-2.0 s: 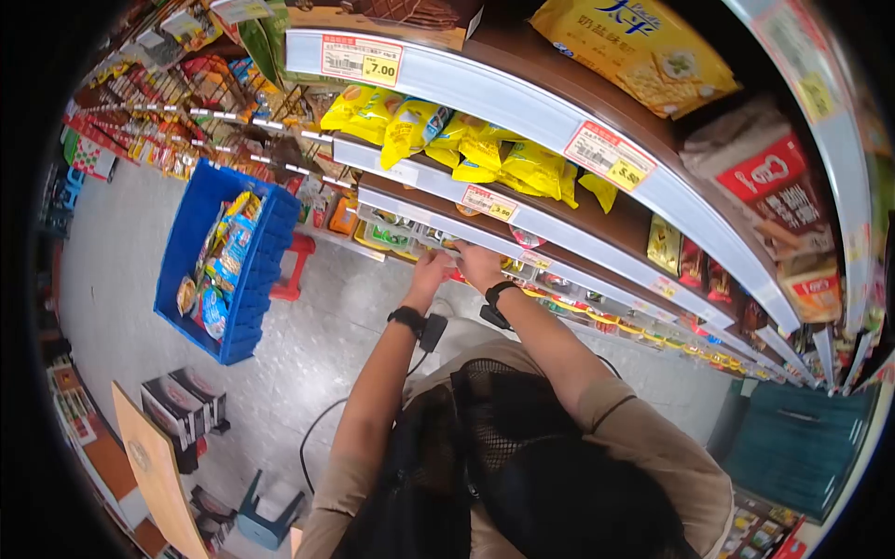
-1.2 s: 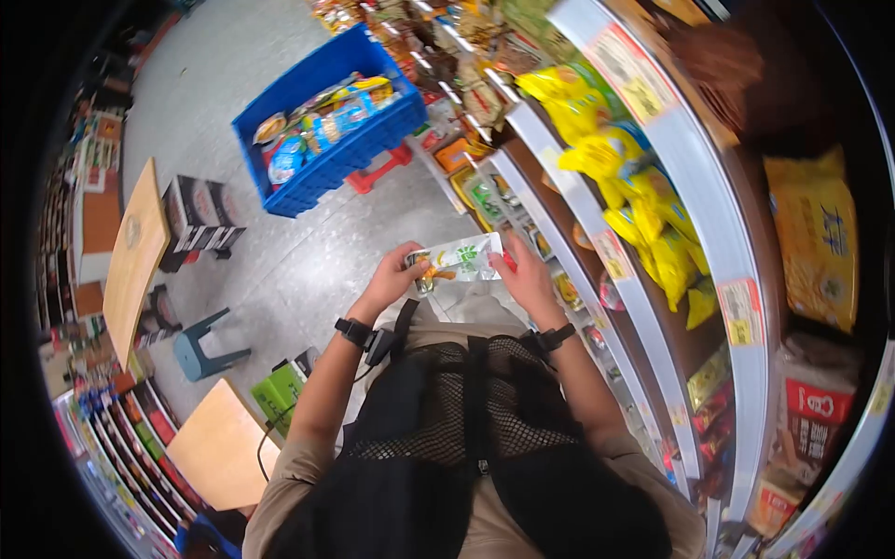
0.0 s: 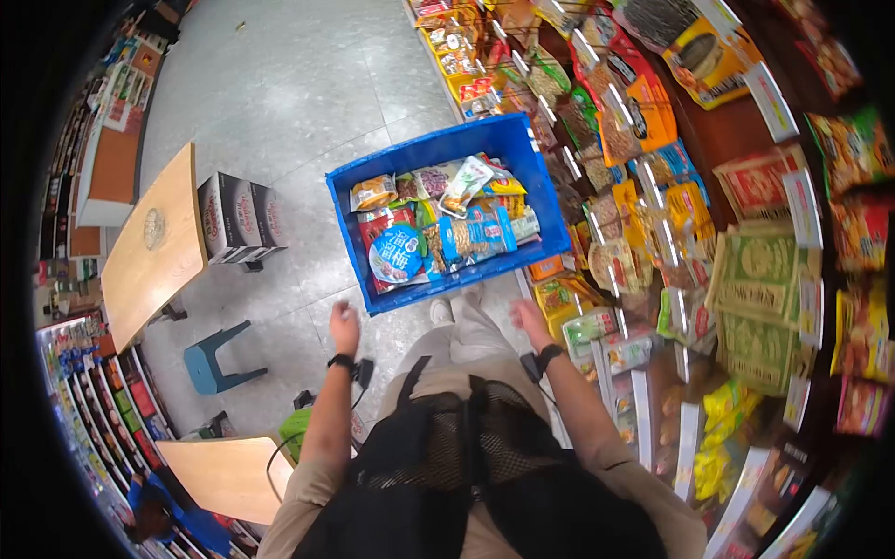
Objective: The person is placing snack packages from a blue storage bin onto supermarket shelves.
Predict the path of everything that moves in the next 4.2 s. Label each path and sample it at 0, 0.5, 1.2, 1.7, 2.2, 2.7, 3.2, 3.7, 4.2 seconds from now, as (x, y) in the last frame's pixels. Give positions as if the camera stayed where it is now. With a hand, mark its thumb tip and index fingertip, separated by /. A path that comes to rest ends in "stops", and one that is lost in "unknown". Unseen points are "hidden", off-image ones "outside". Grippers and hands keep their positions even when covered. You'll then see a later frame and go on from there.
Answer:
left hand: (350, 310)/(348, 307) (319, 373)/(323, 374) (266, 398)/(269, 403) (231, 269)/(238, 270) (221, 214)/(222, 217) (239, 130)/(243, 134) (270, 69)/(273, 74) outside outside
right hand: (518, 305)/(513, 307) (518, 313)/(515, 315) (381, 310)/(384, 311) (361, 240)/(361, 240) (342, 159)/(345, 164) (363, 96)/(364, 101) (352, 55)/(351, 58) outside outside

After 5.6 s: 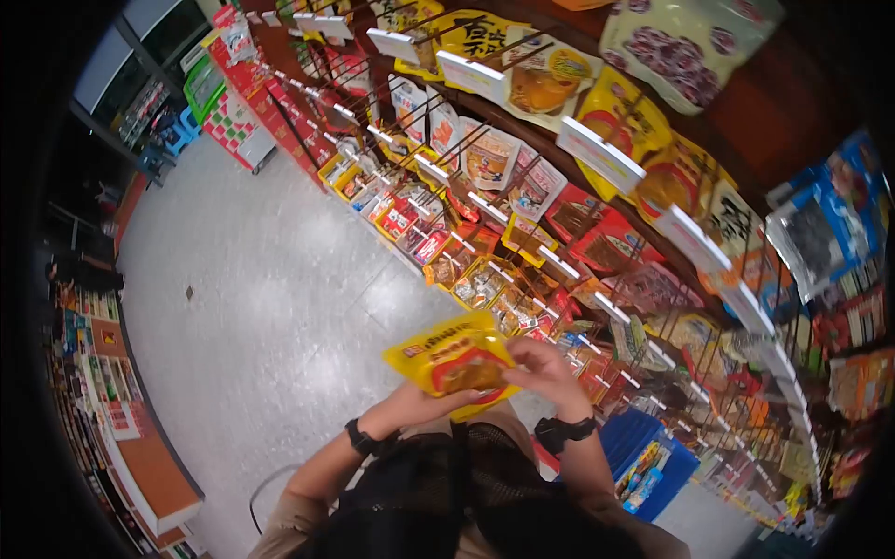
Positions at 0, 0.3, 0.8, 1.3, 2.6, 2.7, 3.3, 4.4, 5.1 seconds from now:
yellow meat snack pouch with red ring: (459, 366) (423, 442) (411, 531) outside outside (598, 552) (616, 493) stops
left hand: (476, 394)/(481, 365) (425, 468)/(425, 442) outside/(405, 551) outside outside outside outside outside (796, 523)/(799, 520)
right hand: (507, 378)/(508, 365) (461, 481)/(457, 460) outside outside outside outside (645, 553)/(640, 555) (722, 548)/(719, 549) (796, 518)/(801, 510)

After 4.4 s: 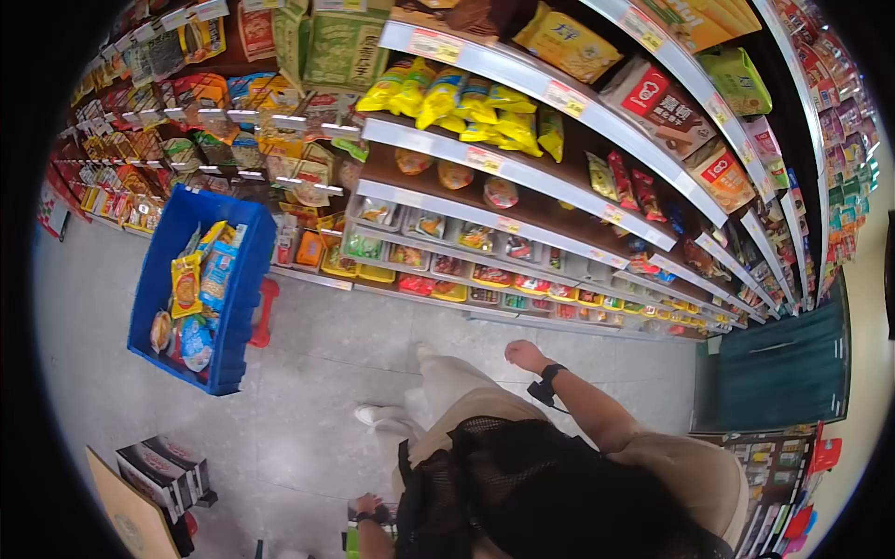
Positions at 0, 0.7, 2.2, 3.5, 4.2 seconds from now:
long yellow chip bag: (551, 134) (526, 150) (291, 423) (220, 301) (220, 301)
left hand: (378, 493)/(378, 493) (584, 166)/(582, 155) (278, 478)/(270, 466) (198, 319)/(198, 332) (229, 497)/(233, 496)
right hand: (509, 353)/(508, 358) (583, 169)/(582, 154) (281, 416)/(279, 408) (207, 266)/(211, 254) (201, 343)/(201, 335)

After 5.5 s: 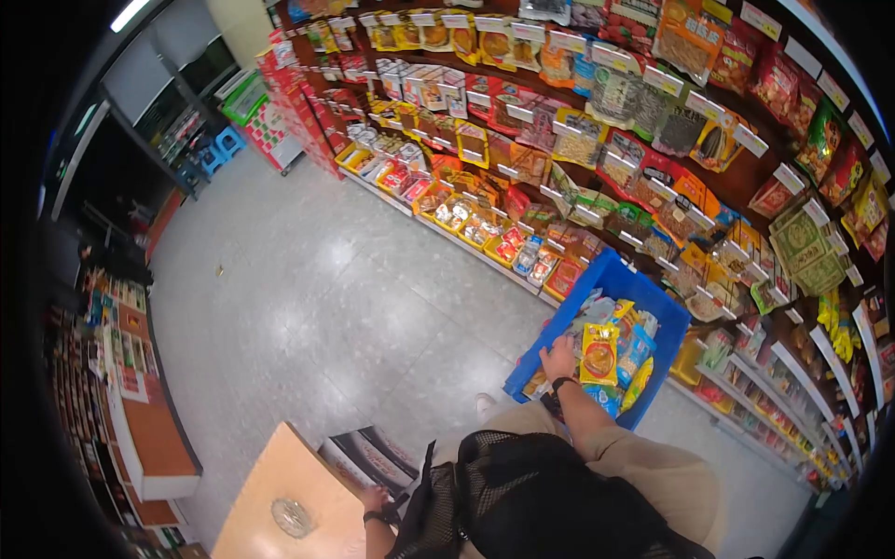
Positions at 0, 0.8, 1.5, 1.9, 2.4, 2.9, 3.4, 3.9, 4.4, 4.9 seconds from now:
yellow and clear peanut bag: (576, 138) (576, 138) (576, 138) (572, 146) (549, 174) (477, 248) (483, 286) (588, 395) (572, 345) (572, 345)
left hand: (378, 484)/(381, 484) (373, 322)/(376, 328) (519, 155)/(521, 160) (556, 139)/(557, 130) (537, 159)/(535, 157) (450, 236)/(456, 234) (456, 275)/(462, 275) (570, 387)/(571, 382) (562, 366)/(563, 351) (489, 495)/(487, 495)
right hand: (546, 348)/(556, 345) (544, 347)/(549, 358) (582, 195)/(584, 193) (590, 146)/(599, 147) (577, 168)/(576, 170) (476, 250)/(477, 250) (484, 293)/(486, 294) (592, 414)/(594, 411) (592, 392)/(591, 389) (618, 423)/(611, 427)

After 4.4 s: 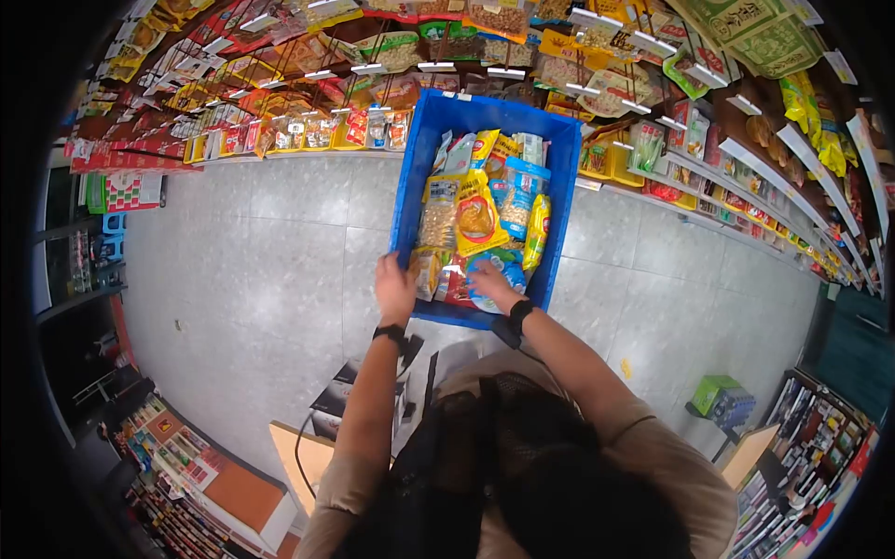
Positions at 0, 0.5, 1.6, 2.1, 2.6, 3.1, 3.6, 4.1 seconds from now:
small white and green snack pouch: hidden hidden (743, 174) (736, 177) (746, 178) (715, 241) (656, 297) (594, 359)
left hand: (402, 274)/(396, 256) (438, 406)/(438, 406) (659, 269)/(659, 267) (739, 176)/(731, 168) (748, 175)/(740, 171) (715, 256)/(712, 254) (673, 323)/(659, 316) (608, 398)/(599, 391)
right hand: (468, 276)/(472, 267) (512, 307)/(510, 311) (743, 213)/(745, 206) (734, 197)/(733, 175) (753, 207)/(750, 186) (741, 221)/(731, 211) (680, 304)/(667, 296) (621, 374)/(616, 366)

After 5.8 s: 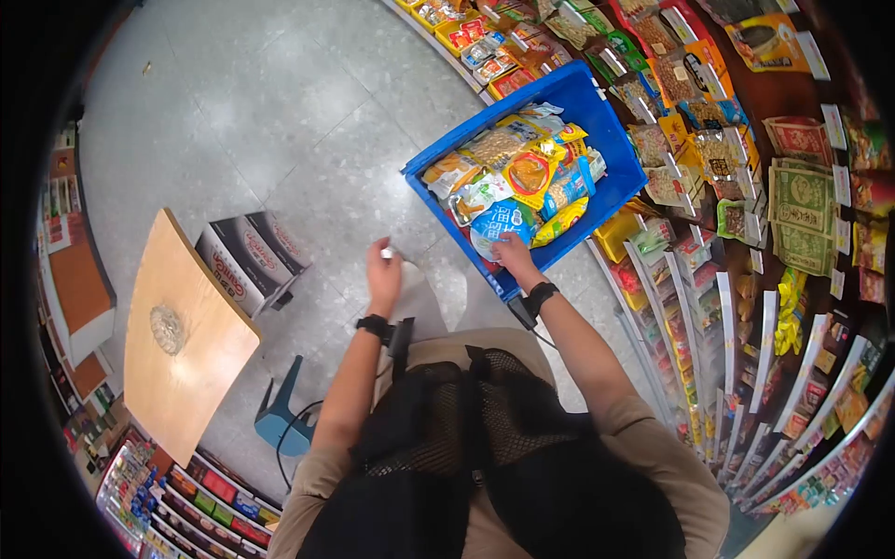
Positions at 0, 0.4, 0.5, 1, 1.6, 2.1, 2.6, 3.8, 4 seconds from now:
left hand: (394, 257)/(385, 243) (291, 364)/(293, 364) (283, 358)/(287, 357) (267, 234)/(274, 236) (226, 153)/(231, 158) (300, 27)/(303, 34) outside outside outside
right hand: (493, 244)/(499, 237) (466, 258)/(473, 253) (471, 241)/(473, 242) (423, 142)/(426, 137) (405, 107)/(406, 113) (437, 74)/(439, 84) outside outside outside

